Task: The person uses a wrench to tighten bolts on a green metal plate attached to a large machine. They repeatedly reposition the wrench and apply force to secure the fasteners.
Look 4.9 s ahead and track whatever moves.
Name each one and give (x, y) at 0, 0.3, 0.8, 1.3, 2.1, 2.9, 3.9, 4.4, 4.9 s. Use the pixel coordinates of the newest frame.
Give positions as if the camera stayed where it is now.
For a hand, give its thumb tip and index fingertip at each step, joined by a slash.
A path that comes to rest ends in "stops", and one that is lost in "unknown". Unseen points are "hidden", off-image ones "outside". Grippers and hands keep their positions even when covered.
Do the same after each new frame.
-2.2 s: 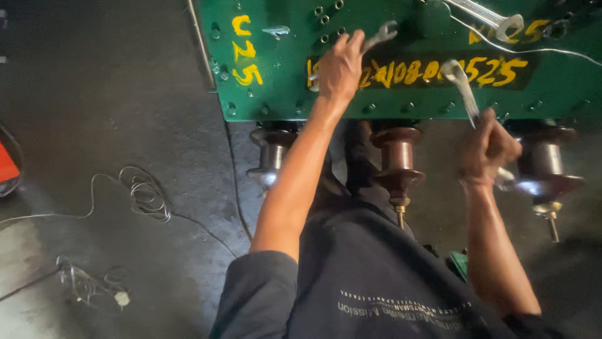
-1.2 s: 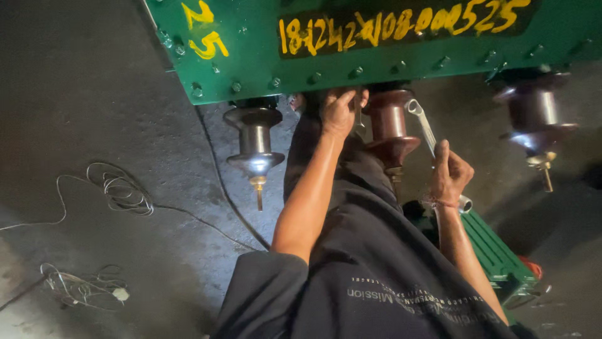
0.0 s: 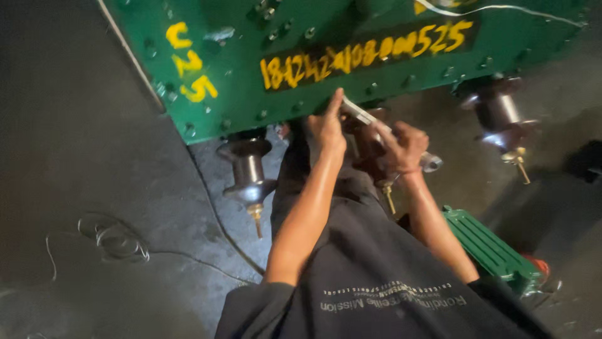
long silver ring wrench: (386, 132) (411, 80) (405, 73) (397, 67) (394, 117) (388, 124) (366, 75) (321, 80) (320, 80)
silver open-end wrench: hidden hidden hidden (340, 133) hidden (330, 142) (316, 147) hidden hidden
left hand: (340, 89)/(329, 89) (331, 92)/(321, 90) (326, 99)/(318, 95) (328, 100)/(323, 100) (327, 103)/(322, 100) (316, 97)/(317, 95) (316, 109)/(324, 111) (335, 92)/(337, 77) (336, 93)/(344, 76)
right hand: (370, 115)/(391, 131) (379, 97)/(417, 84) (376, 93)/(406, 77) (377, 76)/(411, 62) (368, 112)/(392, 108) (354, 122)/(384, 124) (318, 92)/(358, 83) (280, 82)/(306, 75) (282, 82)/(308, 73)

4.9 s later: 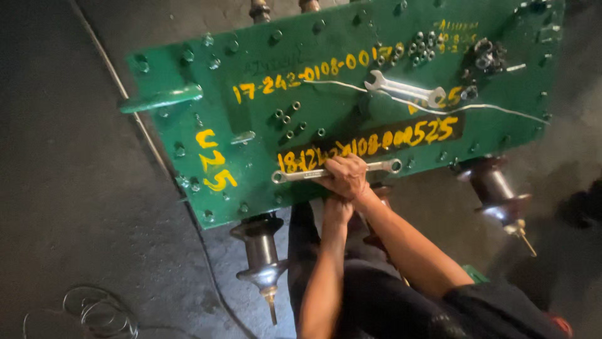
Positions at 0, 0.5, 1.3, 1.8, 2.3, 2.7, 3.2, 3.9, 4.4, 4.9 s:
long silver ring wrench: (336, 171) (336, 171) (337, 169) (343, 164) (346, 162) (341, 166) (337, 169) (338, 170) (335, 141) (432, 188)
silver open-end wrench: hidden hidden hidden hidden hidden hidden hidden hidden (320, 231) (317, 126)
left hand: (344, 171)/(349, 155) (349, 173)/(351, 157) (365, 178)/(361, 163) (362, 175)/(360, 163) (352, 164)/(357, 163) (362, 172)/(361, 162) (370, 186)/(363, 170) (331, 170)/(346, 156) (339, 217)/(334, 220) (319, 118)/(321, 108)
right hand: (300, 173)/(325, 166) (301, 174)/(322, 166) (301, 172)/(324, 166) (315, 164)/(338, 163) (318, 166)/(341, 166) (315, 163)/(330, 165) (302, 174)/(328, 169) (304, 172)/(331, 170) (305, 139)/(332, 137) (411, 184)/(425, 195)

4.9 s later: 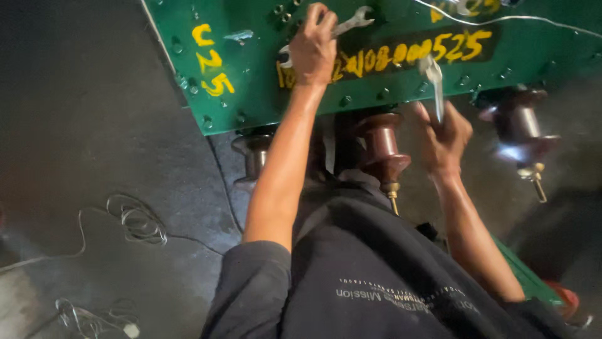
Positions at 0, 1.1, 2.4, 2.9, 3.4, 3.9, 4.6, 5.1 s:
long silver ring wrench: (439, 113) (457, 139) (466, 128) (449, 128) (470, 110) (451, 100) (447, 43) (435, 40)
silver open-end wrench: (326, 37) (390, 133) (417, 108) (410, 107) hidden hidden (412, 107) (415, 102)
left hand: (329, 27)/(332, 13) (363, 107)/(383, 111) (390, 79)/(393, 79) (392, 81)/(373, 76) (355, 84)/(372, 77) (368, 76)/(370, 75) (376, 87)/(379, 93) (374, 76)/(379, 87)
right hand: (417, 107)/(431, 122) (434, 140)/(434, 138) (429, 120)/(451, 123) (415, 113)/(428, 119) (453, 97)/(463, 105) (415, 90)/(437, 90) (413, 67)/(444, 36) (433, 46)/(444, 29)

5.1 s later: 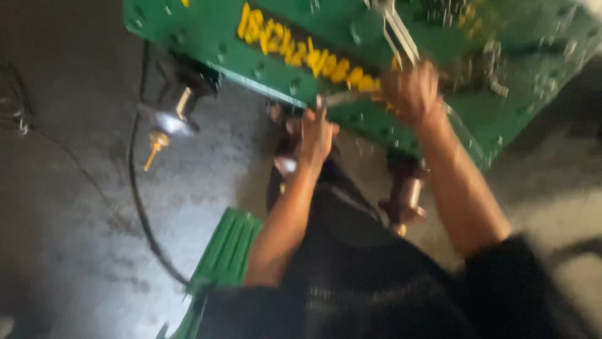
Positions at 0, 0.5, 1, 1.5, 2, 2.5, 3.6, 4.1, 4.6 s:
long silver ring wrench: (386, 92) (392, 107) (388, 111) (418, 110) (348, 144) (408, 45) (371, 139) (399, 96) (407, 29)
silver open-end wrench: (346, 133) (350, 130) (350, 130) (345, 125) (348, 127) (350, 129) (348, 131) (346, 133) (346, 159)
left hand: (328, 90)/(328, 104) (332, 93)/(326, 86) (341, 101)/(329, 81) (316, 93)/(325, 85) (341, 92)/(328, 85) (340, 92)/(331, 80) (322, 84)/(328, 84) (338, 101)/(322, 89) (346, 130)/(343, 126)
right hand: (382, 96)/(396, 88) (370, 107)/(393, 108) (361, 114)/(386, 110) (395, 92)/(406, 97) (340, 128)/(344, 139) (420, 36)/(435, 10) (356, 120)/(371, 136) (384, 78)/(391, 81) (400, 37)/(409, 39)

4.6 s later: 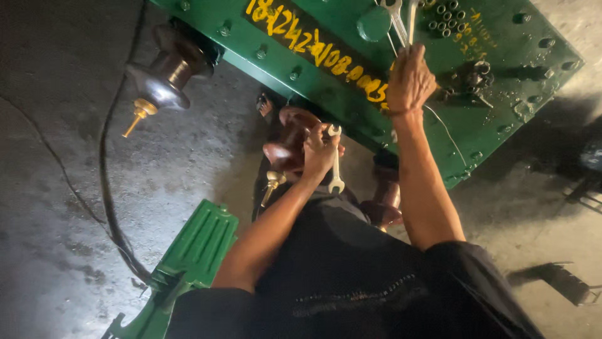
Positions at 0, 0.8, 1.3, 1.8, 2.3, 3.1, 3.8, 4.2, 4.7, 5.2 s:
long silver ring wrench: (410, 38) (388, 71) stops
silver open-end wrench: (336, 159) (335, 128) (353, 123) (378, 102) (299, 101) (298, 100) (317, 131) (349, 70) (365, 88) (386, 126)
left hand: (340, 130)/(336, 126) (332, 110)/(320, 103) (331, 94)/(320, 92) (338, 97)/(328, 97) (295, 84)/(328, 93) (290, 77)/(325, 97) (293, 65)/(332, 81) (293, 69)/(318, 83) (296, 70)/(315, 91) (294, 76)/(322, 84)
right hand: (402, 45)/(410, 48) (334, 141)/(327, 145) (361, 126)/(358, 132) (399, 92)/(399, 95) (285, 100)/(279, 83) (285, 88)/(284, 90) (307, 141)/(308, 145) (365, 66)/(364, 47) (432, 67)/(418, 63) (394, 131)/(395, 156)

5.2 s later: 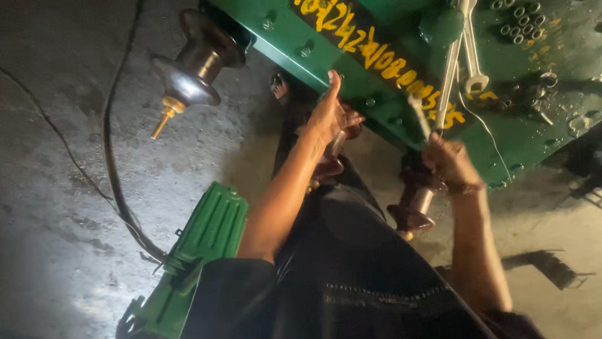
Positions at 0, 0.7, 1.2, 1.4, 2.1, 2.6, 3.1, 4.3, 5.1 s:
silver open-end wrench: (426, 130) (375, 142) (384, 131) (383, 134) (410, 89) (388, 145) (379, 145) (405, 122) (420, 87)
left hand: (330, 70)/(356, 76) (356, 98)/(361, 91) (362, 109)/(357, 95) (363, 107)/(358, 93) (354, 79)/(344, 93) (346, 78)/(344, 101) (361, 99)/(359, 92) (369, 107)/(363, 101) (373, 108)/(364, 92)
right hand: (435, 137)/(433, 162) (377, 148)/(361, 167) (386, 135)/(383, 154) (382, 137)/(381, 152) (451, 60)/(438, 70) (377, 167)/(370, 167) (378, 152)/(381, 159) (409, 123)/(418, 119) (457, 69)/(424, 79)

